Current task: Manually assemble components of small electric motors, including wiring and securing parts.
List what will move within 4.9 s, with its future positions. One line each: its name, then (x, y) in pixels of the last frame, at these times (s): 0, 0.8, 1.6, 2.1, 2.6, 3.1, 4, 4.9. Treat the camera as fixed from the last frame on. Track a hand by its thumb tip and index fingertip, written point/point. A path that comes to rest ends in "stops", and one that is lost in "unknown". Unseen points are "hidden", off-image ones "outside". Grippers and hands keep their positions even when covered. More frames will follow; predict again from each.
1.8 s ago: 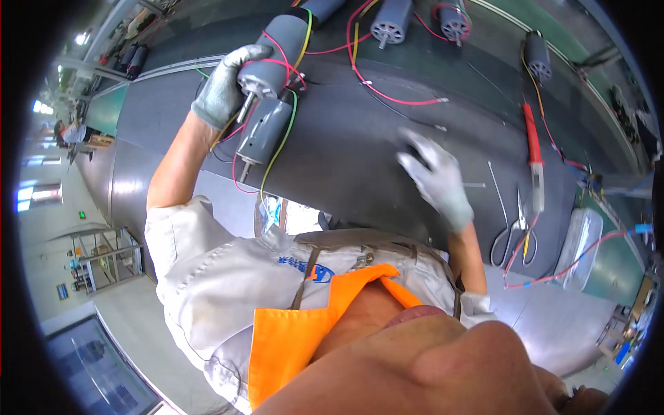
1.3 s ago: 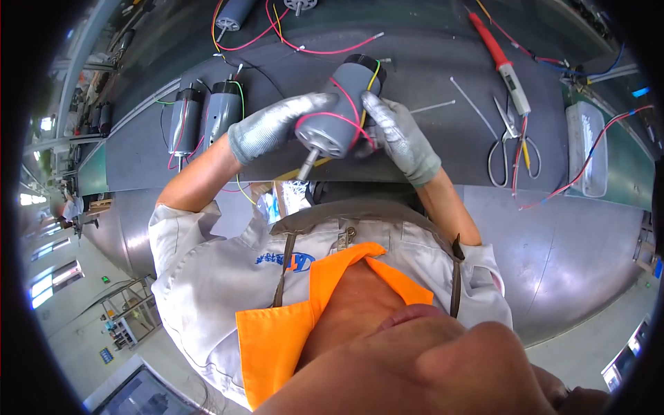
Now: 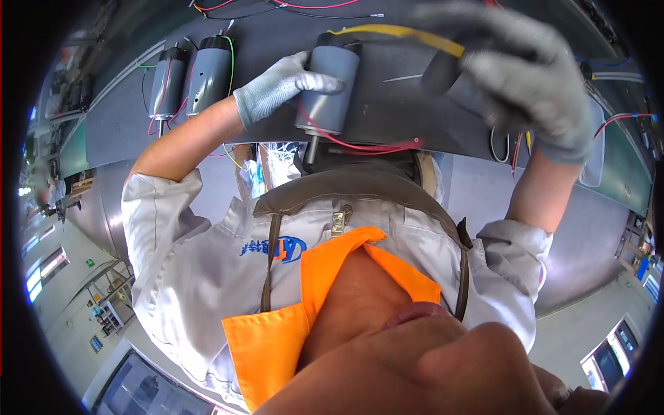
grey cylindrical motor with wires: (328, 88) (328, 86) (351, 100) (341, 111) (351, 115) (354, 116) (376, 117) (365, 117)
white zip tie: (404, 78) hidden (433, 75) (409, 66) (385, 59) (385, 54) (418, 66) (416, 39)
left hand: (341, 90)/(324, 68) (297, 63)/(304, 56) (350, 60)/(315, 78) (345, 47)/(321, 81) (360, 58)/(360, 56) (371, 63)/(373, 58) (389, 76)/(392, 66) (373, 96)/(389, 76)
right hand: (472, 58)/(432, 20) (411, 43)/(404, 27) (452, 70)/(444, 58) (363, 91)/(364, 77) (395, 50)/(386, 36) (399, 51)/(397, 31) (436, 53)/(438, 56) (460, 31)/(474, 23)

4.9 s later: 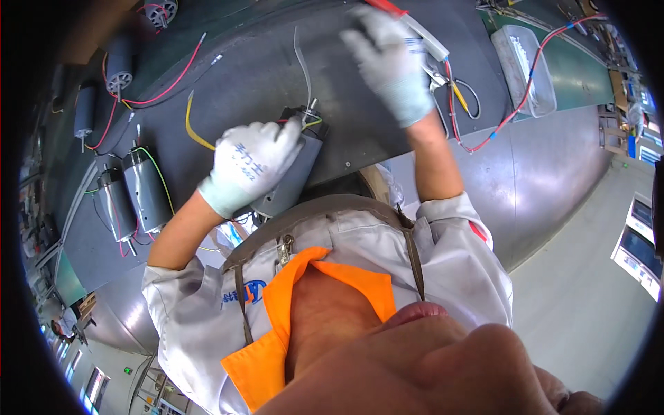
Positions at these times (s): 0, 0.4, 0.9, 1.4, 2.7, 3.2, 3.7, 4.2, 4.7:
scissors with one yellow handle: (454, 93) (454, 93) (438, 121) (356, 129) (410, 86) stops
red and grey test probe: (413, 25) (473, 42) (464, 36) (464, 36) (464, 36) (464, 36) (464, 36) (464, 36) outside
black test clip on blue cable: hidden hidden hidden hidden outside (324, 114) (315, 90) (295, 94) (294, 90)
white zip tie: (303, 64) (358, 109) (302, 78) (313, 86) hidden hidden hidden hidden hidden
left hand: (286, 147)/(291, 120) (316, 121)/(311, 106) (286, 78)/(296, 75) (324, 73)/(315, 56) (198, 138)/(209, 114) (246, 102)/(268, 88) (251, 86)/(271, 81) (249, 93)/(274, 82) (232, 93)/(254, 82)
right hand: (340, 37)/(352, 18) (499, 67)/(503, 47) (447, 153)/(454, 120) (356, 165)/(359, 113) (498, 19)/(508, 17) (336, 117)/(331, 116) (313, 104)/(295, 69) (343, 95)/(336, 42) (384, 2)/outside

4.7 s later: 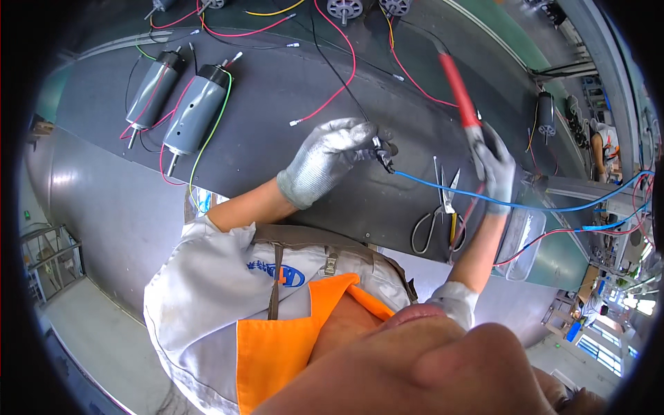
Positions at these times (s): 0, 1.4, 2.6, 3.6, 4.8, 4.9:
grey cylindrical motor with wires: hidden outside (386, 177) (348, 156) (357, 182) (356, 181)
red and grey test probe: (466, 114) (510, 199) stops
black test clip on blue cable: (383, 157) (495, 132) (495, 132) (495, 132) hidden hidden
left hand: (359, 125)/(376, 132) (245, 26)/(243, 12) (359, 154)/(379, 124) (334, 161)/(328, 139) (371, 150)/(361, 147) (373, 151)/(360, 148)
right hand: (478, 145)/(484, 128) (416, 197)/(418, 182) (398, 207)/(372, 184) (369, 164)/(366, 151) (481, 188)/(490, 183) (468, 174)/(476, 175)

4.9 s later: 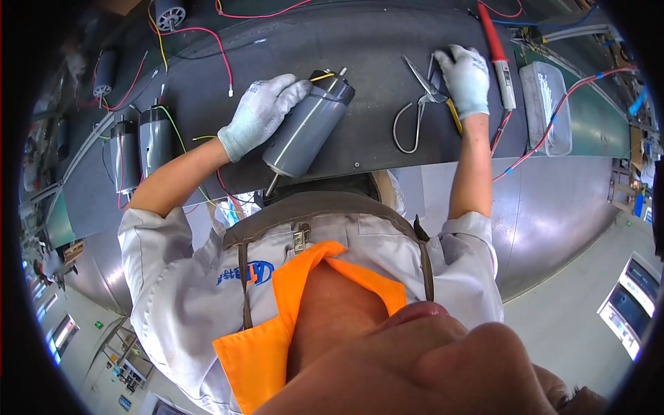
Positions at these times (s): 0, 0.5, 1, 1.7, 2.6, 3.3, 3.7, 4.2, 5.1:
grey cylindrical motor with wires: (308, 124) (322, 134) (300, 136) (310, 140) (321, 146) (327, 157) (336, 145) (326, 150) (317, 152)
scissors with one yellow handle: (428, 100) (428, 100) (428, 100) (428, 100) (428, 100) (428, 100) (428, 100) (428, 100) (428, 124)
white zip tie: (410, 77) (374, 103) (321, 148) (301, 110) (346, 91) (358, 100) (382, 96) (370, 73) (400, 82)
left hand: (304, 88)/(298, 93) (329, 106)/(302, 117) (295, 84)/(280, 111) (297, 91)/(299, 114) (323, 104)/(328, 97) (347, 110)/(355, 93) (340, 113)/(348, 90) (335, 113)/(339, 103) (362, 110)/(365, 92)
right hand: (439, 55)/(450, 53) (444, 34)/(448, 30) (351, 99)/(345, 96) (326, 136)/(332, 119) (367, 95)/(369, 65) (368, 101)/(367, 84) (398, 92)/(399, 92) (391, 61)/(369, 61) (420, 164)/(436, 132)

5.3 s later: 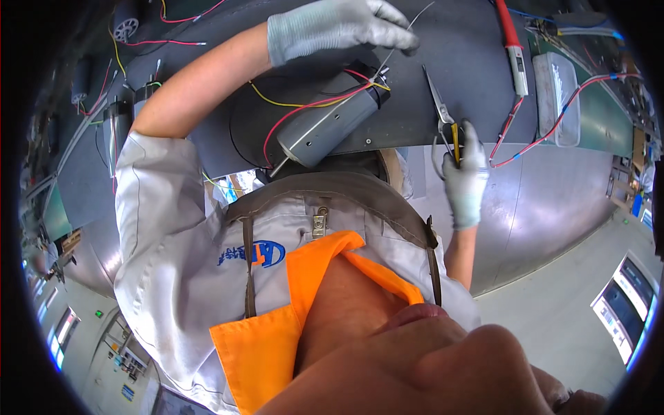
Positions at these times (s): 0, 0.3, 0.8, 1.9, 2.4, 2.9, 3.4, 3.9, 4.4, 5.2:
scissors with one yellow handle: (445, 119) (419, 108) (453, 93) stops
red and grey test probe: (513, 47) (513, 47) (513, 47) (513, 47) (513, 47) (513, 47) (479, 20) outside (533, 60) outside
black test clip on blue cable: hidden hidden hidden (407, 53) (388, 83) (383, 77) (386, 76) (395, 81) (403, 80) (396, 83)
left hand: (417, 48)/(406, 50) (414, 38)/(422, 28) (284, 135)/(300, 73) (329, 125)/(338, 132) (340, 42)/(362, 48) (358, 51)/(374, 58) (339, 47)/(366, 50) (355, 55)/(368, 63) (365, 55)/(385, 63) (358, 65)/(378, 70)
right hand: (452, 155)/(462, 122) (413, 143)/(426, 102) (428, 120)/(444, 94) (431, 55)/(427, 54) (390, 110)/(385, 57) (388, 95)/(389, 48) (494, 51)/(502, 32) (426, 14)/outside (535, 82)/(545, 75) (453, 18)/(450, 3)

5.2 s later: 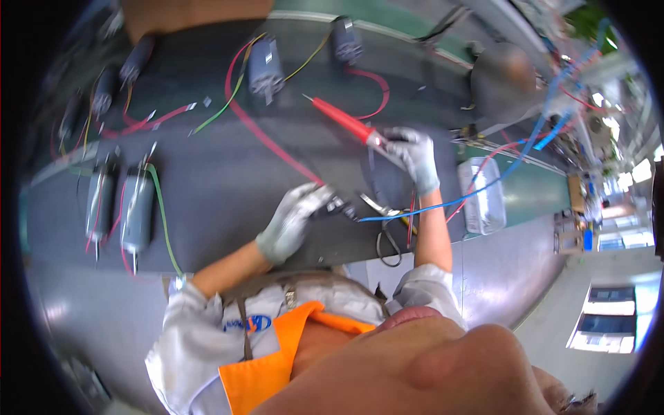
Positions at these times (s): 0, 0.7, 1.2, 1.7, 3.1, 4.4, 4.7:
grey cylindrical motor with wires: (137, 59) (137, 59) (138, 60) (174, 58) (257, 225) (236, 209) (246, 224)
scissors with one yellow handle: (390, 220) (390, 220) (390, 220) (390, 220) (385, 205) stops
red and grey test probe: (358, 129) (447, 168) stops
black test clip on blue cable: (343, 207) (386, 159) hidden hidden hidden hidden hidden
left hand: (316, 193)/(331, 198) (224, 130)/(203, 148) (142, 53)/(133, 49) (186, 67)/(186, 82) (246, 170)/(251, 172) (211, 174)/(211, 172) (236, 202)/(211, 200)
right hand: (392, 149)/(392, 135) (404, 177)/(418, 162) (341, 178)/(370, 155) (322, 218)/(349, 192) (393, 221)/(393, 205) unknown

